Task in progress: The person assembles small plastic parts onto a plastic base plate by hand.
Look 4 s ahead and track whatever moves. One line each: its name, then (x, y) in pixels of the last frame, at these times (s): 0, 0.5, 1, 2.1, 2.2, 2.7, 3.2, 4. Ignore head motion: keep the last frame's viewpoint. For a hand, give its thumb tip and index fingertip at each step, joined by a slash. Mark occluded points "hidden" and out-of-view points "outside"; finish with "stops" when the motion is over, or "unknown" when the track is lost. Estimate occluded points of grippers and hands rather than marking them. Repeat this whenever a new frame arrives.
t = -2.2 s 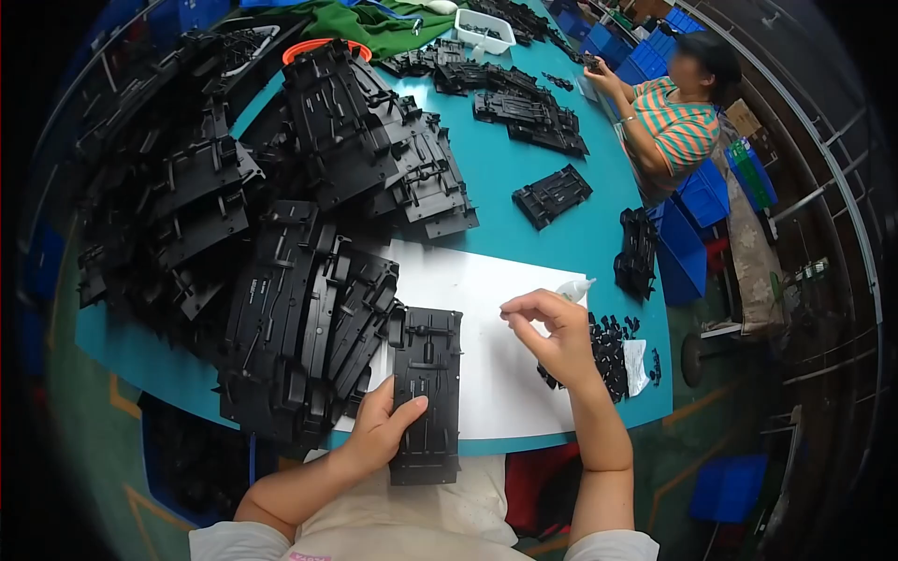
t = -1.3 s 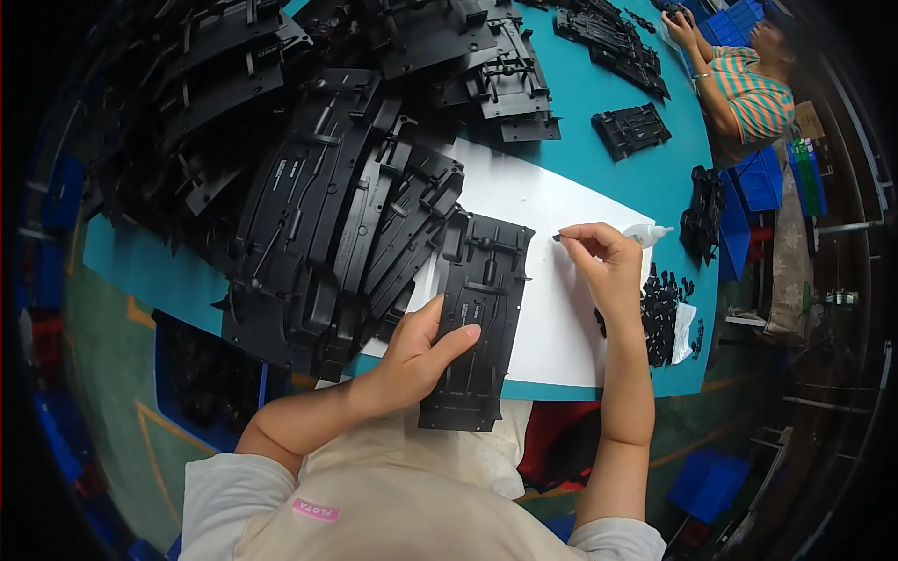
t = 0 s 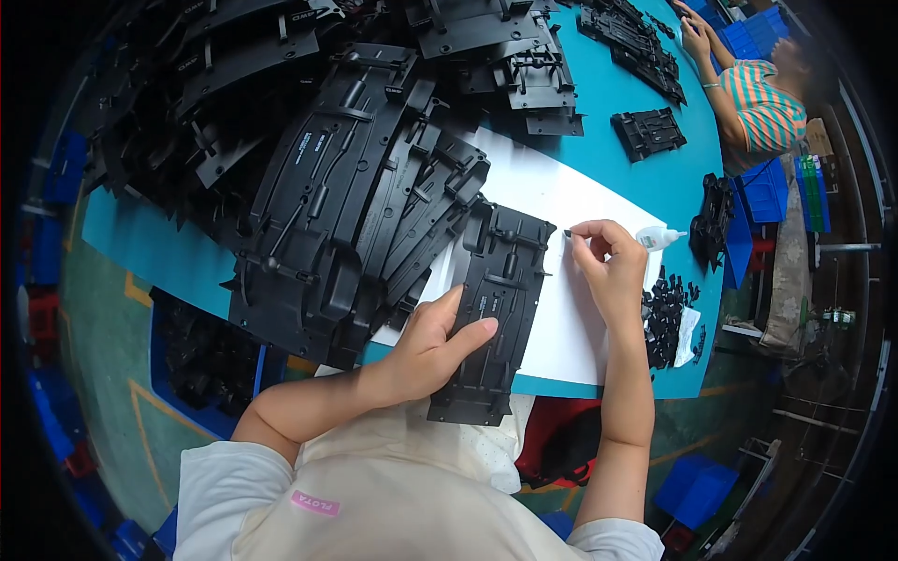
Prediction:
small black plastic clip: (568, 234) (569, 235) (599, 243) (571, 247) (571, 248) (571, 248) (595, 253) (576, 250)
right hand: (578, 242)/(579, 235) (578, 241)/(577, 232) (605, 244)/(602, 234) (583, 251)/(582, 243) (581, 249)/(578, 243) (582, 254)/(580, 247) (603, 249)/(601, 246) (586, 254)/(584, 246)

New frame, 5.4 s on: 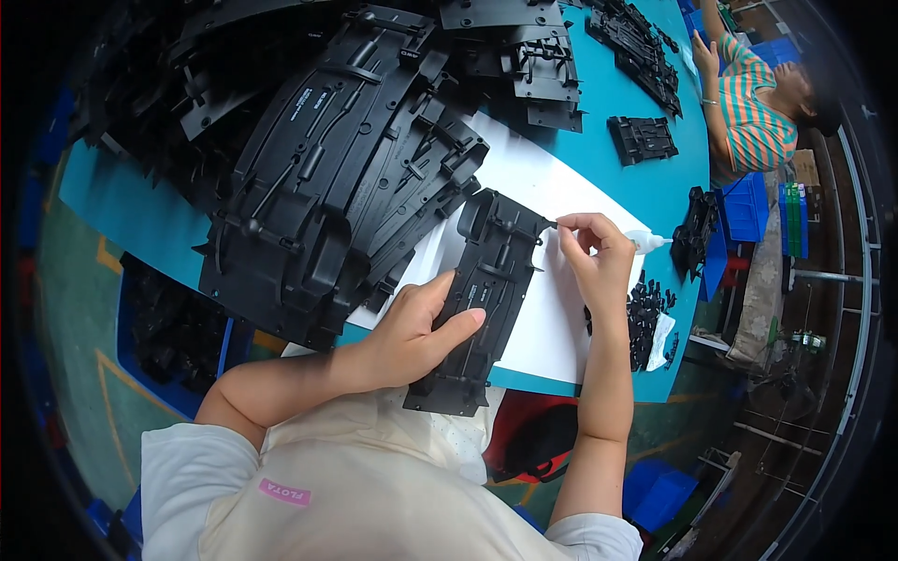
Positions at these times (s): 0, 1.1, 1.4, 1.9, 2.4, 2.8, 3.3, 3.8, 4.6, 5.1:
black plastic chassis plate: (481, 299) (479, 300) (483, 300) (479, 300) (482, 304) (484, 308) (461, 294) (411, 268) (401, 260) (413, 262)
small black plastic clip: (554, 224) (595, 224) (544, 245) (502, 246) hidden hidden hidden hidden hidden hidden
left hand: (481, 315)/(479, 307) (480, 318)/(484, 307) (488, 319)/(490, 305) (487, 316)/(489, 299) (491, 320)/(488, 300) (491, 320)/(478, 311) (458, 298)/(464, 272) (405, 278)/(403, 244) (397, 272)/(394, 234) (410, 271)/(399, 238)
right hand: (564, 230)/(564, 225) (602, 230)/(602, 223) (550, 255)/(554, 237) (518, 254)/(514, 244) (517, 258)/(515, 250) (515, 261)/(514, 251) (660, 360)/(676, 347) (732, 461)/(722, 447) (722, 464)/(716, 452) (663, 453)/(663, 444)

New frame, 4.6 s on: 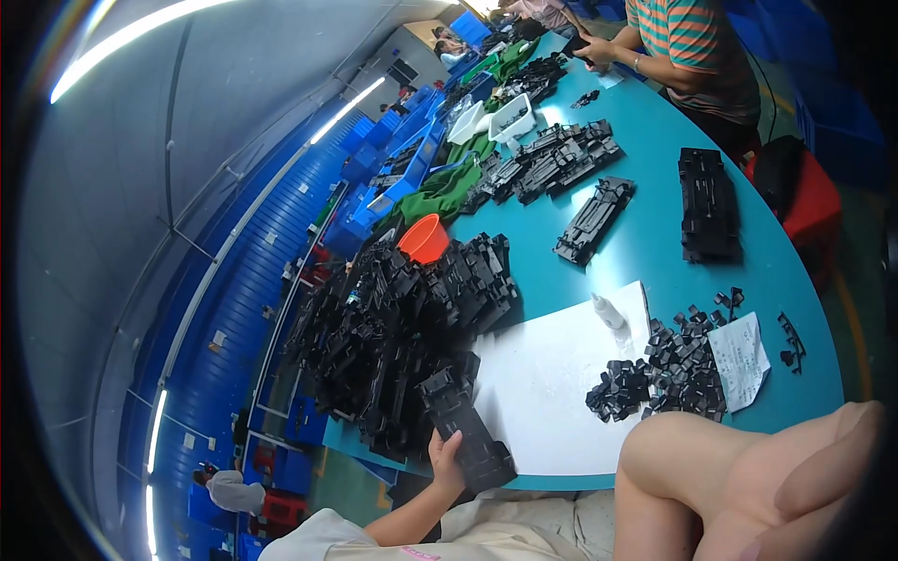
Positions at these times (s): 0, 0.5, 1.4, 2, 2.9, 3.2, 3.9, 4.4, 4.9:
black plastic chassis plate: (466, 429) (473, 429) (467, 431) (435, 394) (391, 384) (371, 382) (484, 319) (542, 250) (530, 260)
left hand: (459, 434)/(460, 418) (466, 433)/(469, 420) (465, 437)/(476, 422) (473, 405)/(490, 376) (461, 391)/(469, 359) (435, 388)/(452, 362) (516, 304)/(521, 296) (543, 239)/(540, 240) (594, 243)/(574, 207)
right hand: (626, 537)/(665, 515) (763, 524)/(778, 505) unknown

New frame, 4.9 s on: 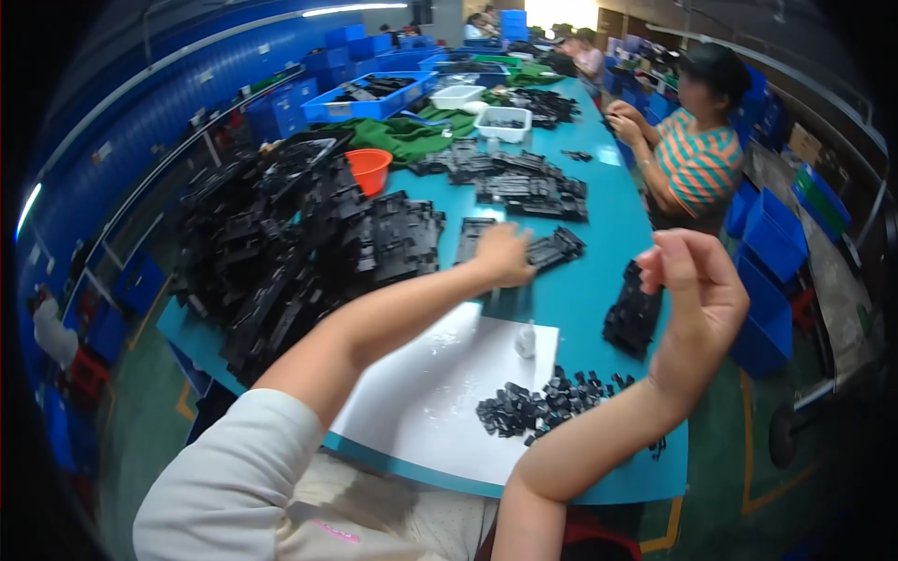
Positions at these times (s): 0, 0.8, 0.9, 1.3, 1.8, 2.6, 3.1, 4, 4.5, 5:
black plastic chassis plate: (543, 254) (540, 182) (523, 181) (467, 214) (561, 288) (339, 347) (346, 403) (358, 420) (361, 416) (361, 411)
small black plastic clip: hidden hidden hidden hidden hidden hidden hidden hidden (543, 389) (487, 363)
left hand: (524, 270)/(524, 231) (553, 271)/(489, 176) (541, 283)/(476, 175) (470, 248)/(481, 240) (493, 278)/(517, 239) (355, 358)/(399, 342) (349, 391)/(391, 406) (361, 420)/(397, 421) (365, 416)/(398, 423) (362, 412)/(395, 419)
right hand: (669, 239)/(663, 236) (572, 218)/(625, 170) (556, 217)/(609, 167) (535, 198)/(573, 159) (592, 204)/(594, 162) (545, 211)/(559, 152) (503, 342)/(499, 327) (529, 403)/(541, 399) (548, 386)/(554, 384) (501, 357)/(494, 351)

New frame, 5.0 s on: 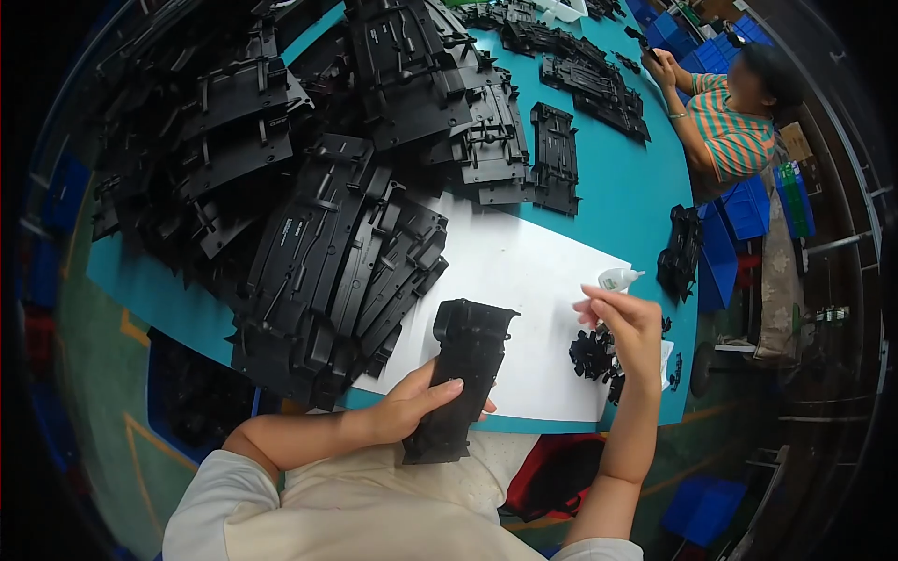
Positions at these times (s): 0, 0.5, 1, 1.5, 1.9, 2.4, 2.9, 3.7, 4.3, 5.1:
small black plastic clip: (579, 303) (542, 296) (544, 280) (529, 286) (525, 286) (521, 285) (523, 287) (525, 286) (527, 285) (573, 286)
left hand: (460, 381)/(484, 373) (451, 383)/(482, 364) (454, 370)/(486, 362) (451, 373)/(486, 364) (450, 371)/(486, 364) (451, 374)/(487, 365) (450, 374)/(485, 364) (448, 377)/(484, 367) (451, 377)/(484, 365) (448, 334)/(503, 348)
right hand: (599, 301)/(589, 291) (563, 293)/(556, 287) (561, 288)/(556, 276) (541, 288)/(539, 281) (536, 288)/(535, 283) (534, 292)/(531, 284) (533, 292)/(533, 285) (538, 294)/(538, 286) (539, 293)/(539, 286) (577, 289)/(577, 279)

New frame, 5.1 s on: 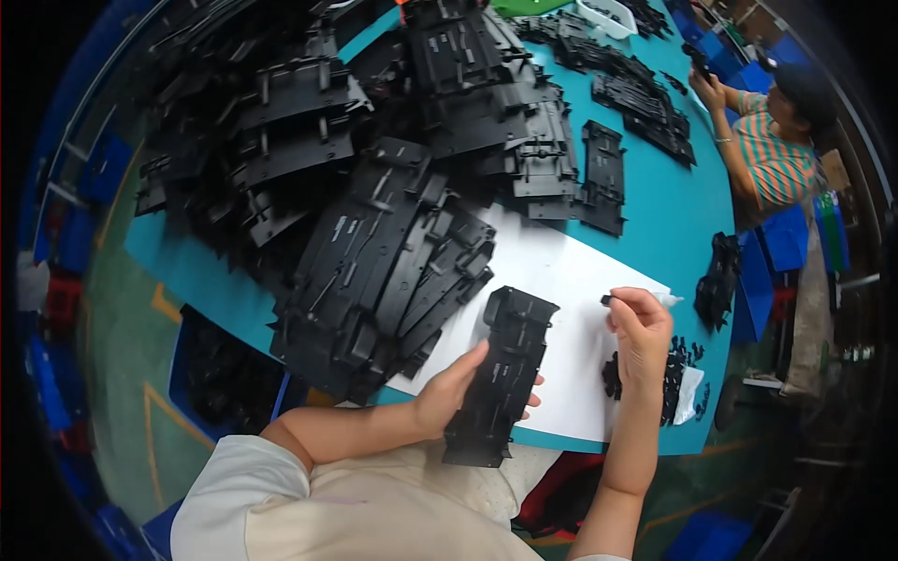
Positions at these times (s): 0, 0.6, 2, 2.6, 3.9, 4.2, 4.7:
small black plastic clip: (606, 300) (561, 299) (580, 306) (560, 299) (534, 333) stops
right hand: (610, 303)/(610, 293) (571, 308)/(570, 299) (587, 307)/(587, 298) (570, 307)/(568, 298) (550, 340)/(545, 332) stops

